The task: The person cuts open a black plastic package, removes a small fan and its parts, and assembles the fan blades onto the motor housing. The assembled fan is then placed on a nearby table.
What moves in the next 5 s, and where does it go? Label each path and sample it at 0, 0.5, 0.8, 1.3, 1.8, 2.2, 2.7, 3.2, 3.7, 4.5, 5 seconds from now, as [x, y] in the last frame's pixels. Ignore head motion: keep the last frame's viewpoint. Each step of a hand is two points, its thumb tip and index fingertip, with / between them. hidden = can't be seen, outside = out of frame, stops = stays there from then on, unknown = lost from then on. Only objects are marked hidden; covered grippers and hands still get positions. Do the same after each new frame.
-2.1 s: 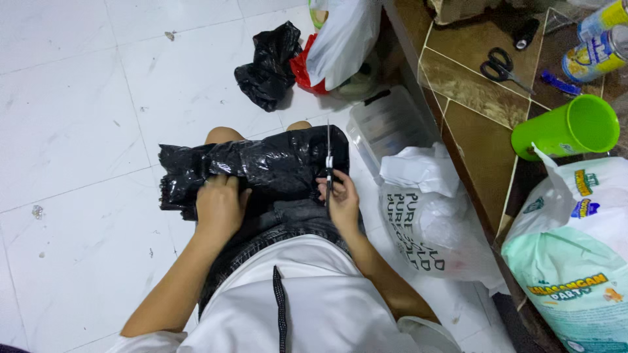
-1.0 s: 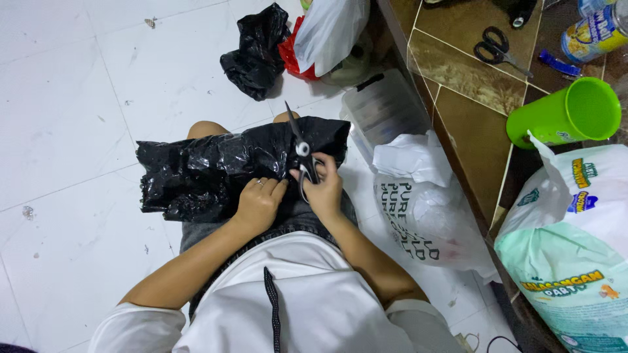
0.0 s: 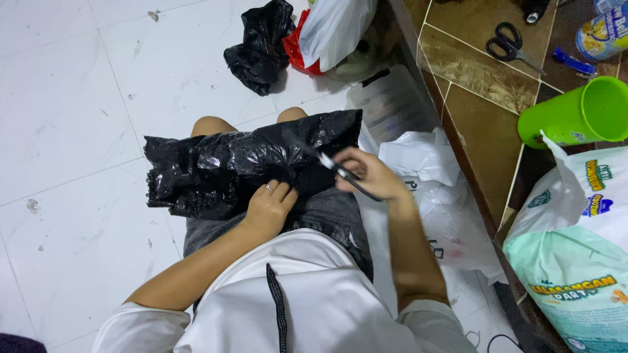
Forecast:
black plastic package wrap: [249, 162] [247, 161] [247, 161] [245, 162] [250, 164] [252, 164] [253, 165] [257, 164] [256, 168] [260, 161] [266, 155]
black and white kitchen scissors: [334, 167] [307, 145] [295, 134] [294, 137] [298, 142] [316, 178] [314, 176] [324, 160] [255, 124] [260, 113] [278, 107]
left hand: [288, 203]/[295, 190] [291, 197]/[295, 189] [277, 207]/[280, 196] [267, 200]/[272, 183] [267, 213]/[273, 193] [274, 214]/[279, 195] [274, 216]/[279, 198] [268, 212]/[272, 191] [276, 208]/[278, 195] [257, 200]/[258, 188] [244, 193]/[239, 189]
right hand: [338, 189]/[334, 165] [305, 163]/[313, 138] [303, 154]/[305, 129] [304, 155]/[307, 132] [304, 164]/[304, 137] [330, 193]/[326, 180] [328, 190]/[324, 178] [336, 179]/[326, 157] [261, 144]/[267, 115] [266, 132]/[275, 109] [279, 123]/[286, 103]

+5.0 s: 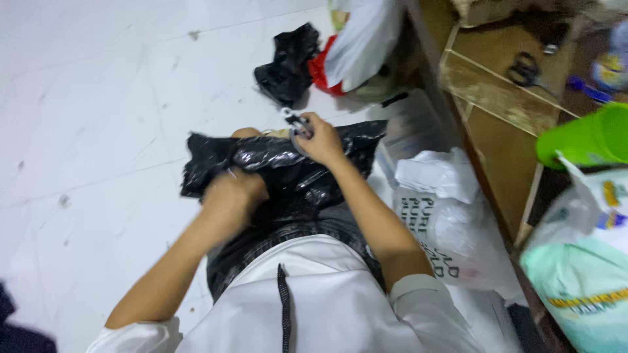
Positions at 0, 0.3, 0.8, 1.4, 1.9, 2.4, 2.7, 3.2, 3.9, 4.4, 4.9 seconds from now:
black plastic package wrap: [280, 165] [283, 180] [281, 176] [283, 177] [299, 131] [307, 120] [291, 100] [264, 121] [268, 147] [271, 145] [292, 155]
black and white kitchen scissors: [293, 120] [360, 110] [486, 92] [493, 92] stops
left hand: [258, 199]/[254, 195] [290, 184]/[299, 139] [292, 182]/[296, 135] [290, 166]/[297, 134] [244, 110]/[259, 112] [255, 123]/[275, 121] [259, 136]/[288, 123] [239, 150]/[268, 142] [206, 152]/[237, 142] [201, 169]/[217, 137] [269, 159]/[266, 146]
right hand: [294, 135]/[301, 117] [354, 130]/[370, 108] [475, 112]/[493, 115] [300, 209]/[318, 204] [392, 150]/[400, 159] [302, 182]/[303, 161] [292, 177]/[320, 115] [295, 204]/[286, 161] [342, 135]/[370, 90] [354, 128]/[353, 121] [329, 101]/[342, 67]

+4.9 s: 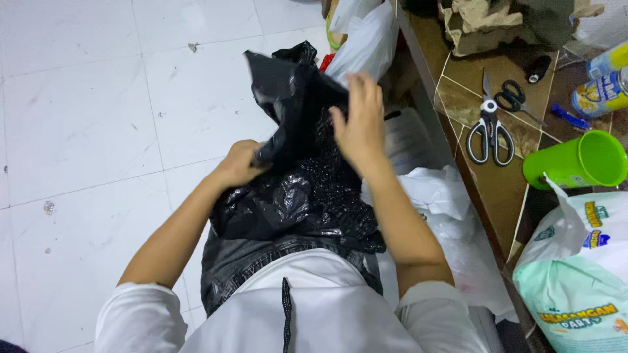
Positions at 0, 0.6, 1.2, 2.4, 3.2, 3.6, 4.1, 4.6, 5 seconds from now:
black plastic package wrap: [294, 162] [293, 143] [278, 149] [277, 127] [262, 168] [232, 108] [191, 80] [244, 39] [233, 80]
white and blue clip fan body: hidden [276, 191] [276, 191] [269, 160] [357, 134] [380, 109] [353, 92] [336, 81] [286, 73]
stack of blue fan blades: hidden [269, 188] [261, 186] [256, 172] [395, 131] [414, 113] [382, 107] [363, 107] [316, 132]
clear plastic bag: hidden [282, 191] [271, 193] [263, 171] [368, 140] [385, 121] [359, 119] [341, 117] [299, 123]
left hand: [270, 166]/[268, 153] [238, 125]/[239, 119] [239, 126]/[240, 121] [224, 96]/[223, 80] [207, 78]/[197, 58] [108, 29]/outside [183, 44]/[185, 32] [244, 75]/[241, 43] [290, 148]/[273, 114]
right hand: [335, 111]/[350, 81] [295, 268]/[289, 263] [281, 228]/[263, 195] [294, 201]/[264, 171] [386, 190]/[404, 138] [401, 168]/[420, 126] [378, 156]/[376, 139] [357, 154]/[346, 138] [306, 175]/[331, 134]

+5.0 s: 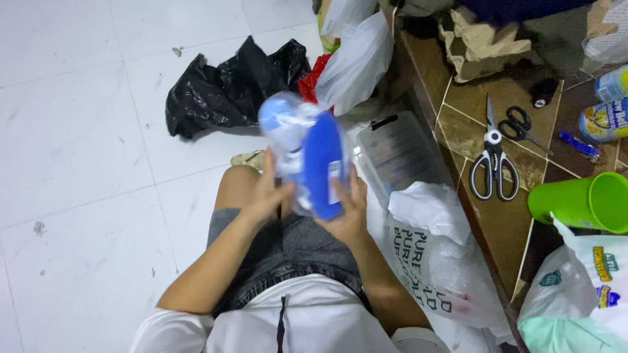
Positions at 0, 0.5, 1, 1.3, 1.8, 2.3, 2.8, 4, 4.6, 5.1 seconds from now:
white and blue clip fan body: [291, 152] [270, 174] [274, 192] [285, 207] [298, 207] [281, 208] [284, 223] [296, 222] stops
stack of blue fan blades: [322, 165] [287, 187] [303, 202] [318, 222] [329, 221] [304, 223] [264, 258] [269, 226] [310, 255] [303, 264]
clear plastic bag: [304, 155] [280, 177] [287, 191] [293, 206] [303, 207] [291, 209] [283, 226] [296, 219] stops
left hand: [295, 182]/[275, 141] [260, 178]/[272, 158] [269, 191]/[281, 173] [285, 208]/[283, 181] [294, 212]/[290, 186] [261, 217]/[277, 180] [267, 221]/[276, 191] [257, 208]/[257, 186] [272, 209]/[269, 201] [286, 233]/[282, 228]
right hand: [312, 210]/[339, 172] [282, 243]/[296, 197] [311, 239]/[328, 203] [304, 247]/[335, 202] [323, 229]/[335, 191] [307, 232]/[317, 200] [291, 265]/[275, 255] [339, 222]/[338, 216] [319, 214]/[329, 217] [308, 217]/[322, 200]

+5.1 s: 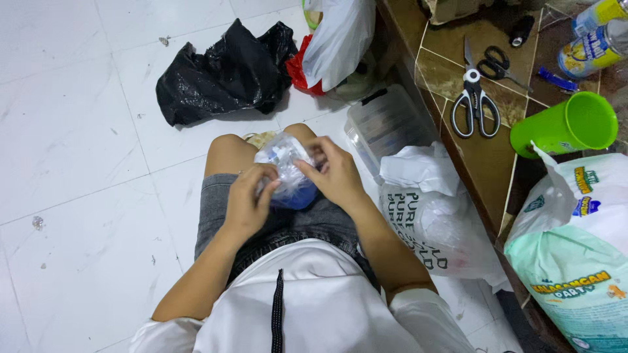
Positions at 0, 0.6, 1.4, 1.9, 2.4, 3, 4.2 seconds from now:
white and blue clip fan body: [286, 169] [292, 177] [307, 179] [317, 182] [310, 179] [303, 152] [283, 183]
stack of blue fan blades: [294, 197] [303, 205] [312, 207] [302, 203] [302, 203] [294, 174] [130, 101]
clear plastic bag: [286, 169] [292, 179] [318, 184] [330, 204] [326, 182] [321, 154] [158, 77]
left hand: [278, 182]/[274, 178] [261, 161]/[258, 160] [297, 146]/[291, 155] [309, 144]/[312, 150] [331, 146]/[329, 152] [269, 180]/[258, 144] [88, 122]/[98, 107]
right hand: [297, 165]/[309, 149] [313, 189]/[316, 184] [338, 198]/[333, 182] [326, 238]/[315, 228] [314, 169]/[322, 142] [342, 144]/[347, 135] [330, 171]/[329, 171]

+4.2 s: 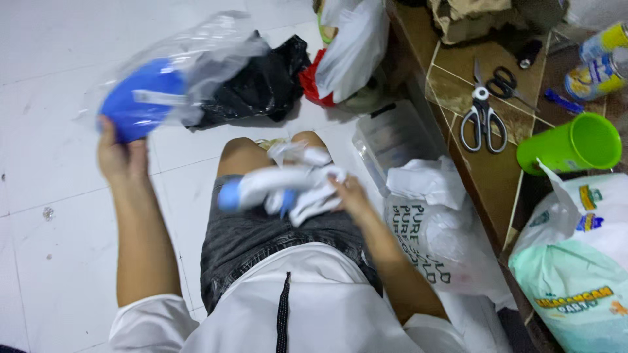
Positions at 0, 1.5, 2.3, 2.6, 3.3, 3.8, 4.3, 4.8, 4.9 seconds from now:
white and blue clip fan body: [285, 188] [267, 206] [267, 206] [267, 206] [267, 206] [266, 211] [305, 222] [319, 161] [310, 160]
stack of blue fan blades: [142, 100] [263, 132] [342, 139] [332, 147] [356, 183] [415, 165] [483, 101] stops
clear plastic bag: [172, 78] [283, 144] [226, 112] [202, 78] [201, 116] stops
left hand: [100, 118]/[111, 104] [231, 129]/[230, 116] [154, 94]/[155, 86] [144, 66]/[136, 48] [226, 192]/[247, 181] [218, 214]/[253, 215] [280, 217]/[297, 215] [302, 162]/[301, 140] [286, 151]/[286, 131]
right hand: [331, 179]/[330, 179] [298, 134]/[294, 124] [366, 147]/[357, 141] [358, 152]/[349, 148] [374, 161]/[359, 158] [421, 162]/[435, 143] [463, 121]/[471, 92] [379, 178]/[392, 140] [347, 199]/[356, 162]

